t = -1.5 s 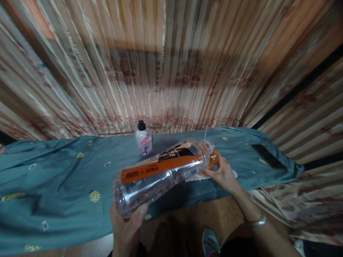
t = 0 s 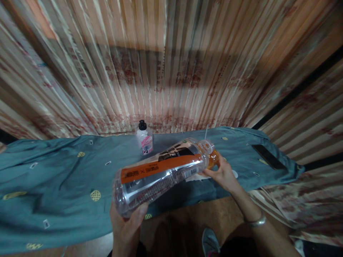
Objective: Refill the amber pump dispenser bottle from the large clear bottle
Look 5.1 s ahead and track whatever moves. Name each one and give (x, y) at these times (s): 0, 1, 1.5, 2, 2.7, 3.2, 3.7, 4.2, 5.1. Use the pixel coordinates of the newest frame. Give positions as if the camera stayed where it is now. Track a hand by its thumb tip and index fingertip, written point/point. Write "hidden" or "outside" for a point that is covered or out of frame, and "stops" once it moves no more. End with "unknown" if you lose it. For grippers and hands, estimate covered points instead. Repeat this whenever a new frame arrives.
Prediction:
amber pump dispenser bottle: (212, 159) (212, 159) (212, 159) (212, 159) (212, 158) (210, 158) (206, 158) stops

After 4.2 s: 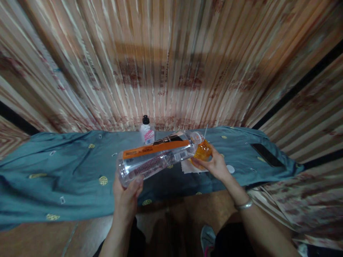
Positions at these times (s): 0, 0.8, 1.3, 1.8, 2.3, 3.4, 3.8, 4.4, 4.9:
left hand: (143, 174)/(134, 176) (144, 173)/(132, 165) (143, 174)/(132, 171) unknown

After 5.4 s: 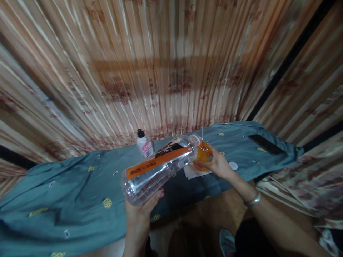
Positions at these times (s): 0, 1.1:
left hand: (161, 189)/(150, 183) (161, 188)/(143, 177)

